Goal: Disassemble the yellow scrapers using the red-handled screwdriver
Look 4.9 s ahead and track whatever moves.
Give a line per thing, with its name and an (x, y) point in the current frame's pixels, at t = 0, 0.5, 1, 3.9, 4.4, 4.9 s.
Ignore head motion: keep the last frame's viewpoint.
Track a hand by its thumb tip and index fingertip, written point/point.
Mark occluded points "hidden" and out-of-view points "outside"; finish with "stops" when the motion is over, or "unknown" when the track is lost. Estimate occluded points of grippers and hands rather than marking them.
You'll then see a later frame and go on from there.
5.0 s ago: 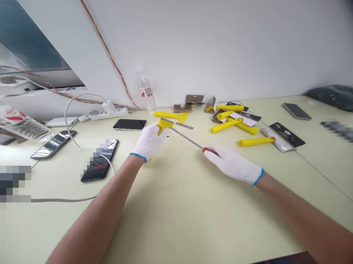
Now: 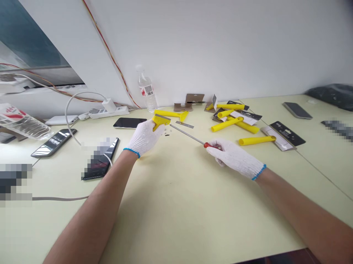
red-handled screwdriver: (202, 143) (210, 143) (219, 141) stops
yellow scraper handle: hidden hidden (156, 129) (161, 135) (158, 146) (157, 153)
right hand: (206, 148)/(211, 154) (215, 144)/(218, 149) (169, 126)/(173, 133) (171, 124)/(175, 129) (167, 126)/(172, 130) (171, 131)/(166, 129)

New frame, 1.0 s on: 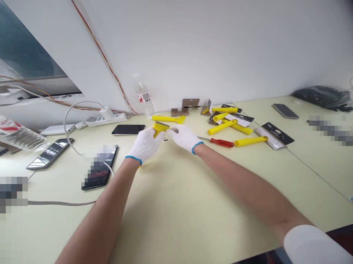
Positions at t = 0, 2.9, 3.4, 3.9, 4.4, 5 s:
yellow scraper handle: (156, 134) (160, 140) (159, 151) (157, 158) (158, 159) (160, 161)
left hand: (163, 133)/(157, 141) (165, 143)/(168, 131) (170, 140)/(167, 146) (168, 138)/(166, 139) (170, 139)/(166, 140) (173, 139)/(167, 141)
right hand: (168, 131)/(172, 137) (170, 129)/(173, 133) (167, 131)/(171, 135) (170, 136)/(165, 134) (169, 135)/(166, 136) (170, 134)/(168, 136)

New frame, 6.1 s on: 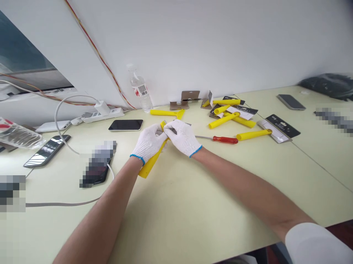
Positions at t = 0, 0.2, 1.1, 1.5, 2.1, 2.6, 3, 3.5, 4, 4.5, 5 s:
yellow scraper handle: (154, 155) (154, 154) (160, 160) (162, 163) (155, 153) (153, 154) (153, 152) (152, 151) (153, 151) (156, 156) (162, 163)
left hand: (169, 134)/(165, 137) (170, 131)/(166, 134) (166, 131)/(164, 130) (168, 131)/(165, 133) (172, 130)/(171, 132) (172, 132)/(170, 136) (170, 133)/(169, 136) (170, 133)/(171, 135) (170, 137)/(172, 140) (168, 132)/(168, 131) (166, 134)/(166, 135)
right hand: (167, 129)/(165, 133) (169, 125)/(165, 123) (165, 127)/(165, 119) (164, 128)/(167, 122) (167, 121)/(168, 116) (168, 128)/(166, 127) (173, 126)/(166, 125) (172, 128)/(168, 126) (170, 131)/(174, 133) (166, 126)/(166, 117) (163, 124)/(164, 115)

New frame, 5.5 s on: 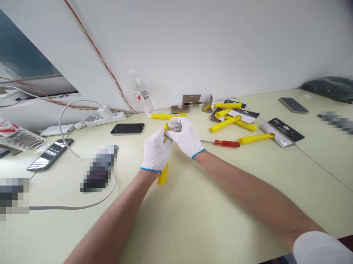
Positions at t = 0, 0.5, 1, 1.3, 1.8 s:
right hand: (165, 126)/(167, 120) (167, 132)/(167, 122) (166, 132)/(169, 126) (167, 133)/(168, 124) (167, 133)/(167, 128)

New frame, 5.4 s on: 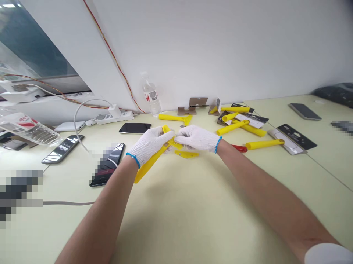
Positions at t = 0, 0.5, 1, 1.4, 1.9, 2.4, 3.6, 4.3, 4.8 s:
yellow scraper handle: (153, 158) (186, 107) (185, 110) stops
small yellow clamp plate: (187, 154) (187, 154) (188, 152) (187, 156) (188, 150) (185, 150) (185, 150) (185, 149) (189, 143)
left hand: (173, 133)/(169, 136) (169, 134)/(168, 133) (177, 155)/(178, 153) (178, 159)/(179, 156) (180, 149)/(176, 157) (183, 149)/(181, 157) stops
right hand: (174, 139)/(184, 144) (195, 111)/(197, 110) unknown

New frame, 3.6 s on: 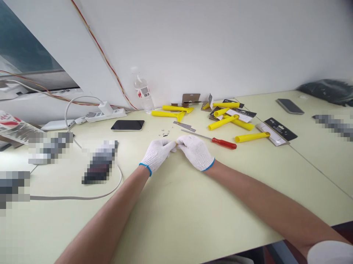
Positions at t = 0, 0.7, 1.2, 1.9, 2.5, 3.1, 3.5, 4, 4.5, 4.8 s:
small yellow clamp plate: (177, 145) (177, 144) (181, 138) (180, 143) stops
right hand: (178, 144)/(177, 146) (180, 145)/(178, 146) (182, 143)/(183, 132) (181, 148)/(179, 148) stops

